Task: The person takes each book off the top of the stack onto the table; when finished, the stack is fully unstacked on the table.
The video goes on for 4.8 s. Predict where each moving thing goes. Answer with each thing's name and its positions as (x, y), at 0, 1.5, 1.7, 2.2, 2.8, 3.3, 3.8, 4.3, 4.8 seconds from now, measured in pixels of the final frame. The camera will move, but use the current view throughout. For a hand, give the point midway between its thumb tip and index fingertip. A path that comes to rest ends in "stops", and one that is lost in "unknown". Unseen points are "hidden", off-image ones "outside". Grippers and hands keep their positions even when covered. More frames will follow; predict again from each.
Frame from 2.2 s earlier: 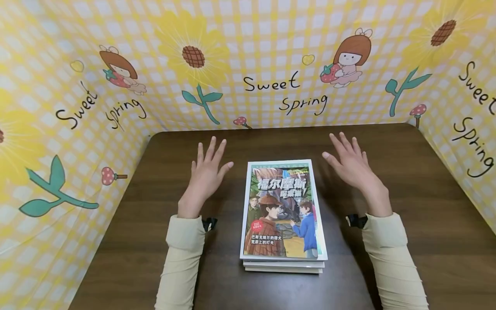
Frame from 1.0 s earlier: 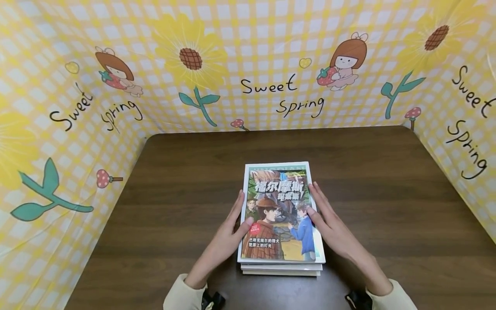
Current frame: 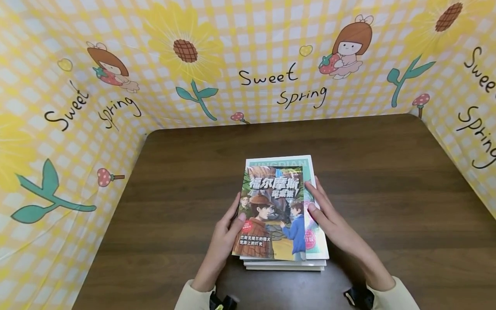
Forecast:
Sherlock Holmes cartoon book: (270, 212) (251, 215) (243, 212) (225, 197) (210, 186) (197, 186) (200, 191) (198, 191) (196, 191)
left hand: (235, 202) (213, 210) (206, 207) (187, 197) (174, 190) (162, 188) stops

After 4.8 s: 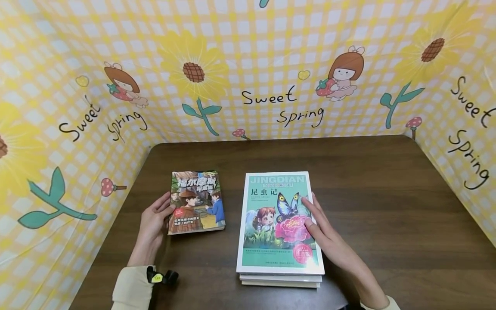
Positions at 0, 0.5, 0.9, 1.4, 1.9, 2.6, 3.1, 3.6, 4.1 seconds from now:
Sherlock Holmes cartoon book: (196, 201) (194, 198) (190, 192) (187, 185) (187, 179) (188, 171) stops
left hand: (166, 197) (165, 196) (162, 190) (160, 183) (162, 177) (163, 169) (164, 166) (169, 169) (218, 187)

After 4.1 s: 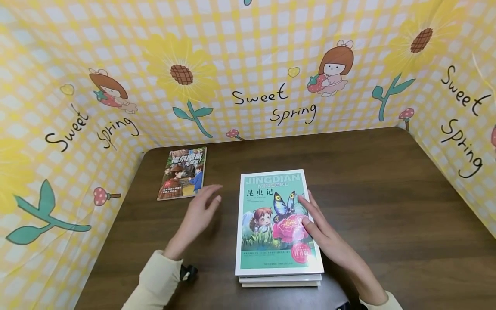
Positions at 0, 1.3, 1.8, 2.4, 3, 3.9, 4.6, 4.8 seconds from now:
green book with butterfly cover: (277, 220) (277, 220) (276, 220) (274, 220) (272, 220) (269, 219) (261, 223) (261, 223)
left hand: (213, 190) (235, 210) (235, 211) (233, 211) (232, 211) (230, 210) (222, 212) (221, 213)

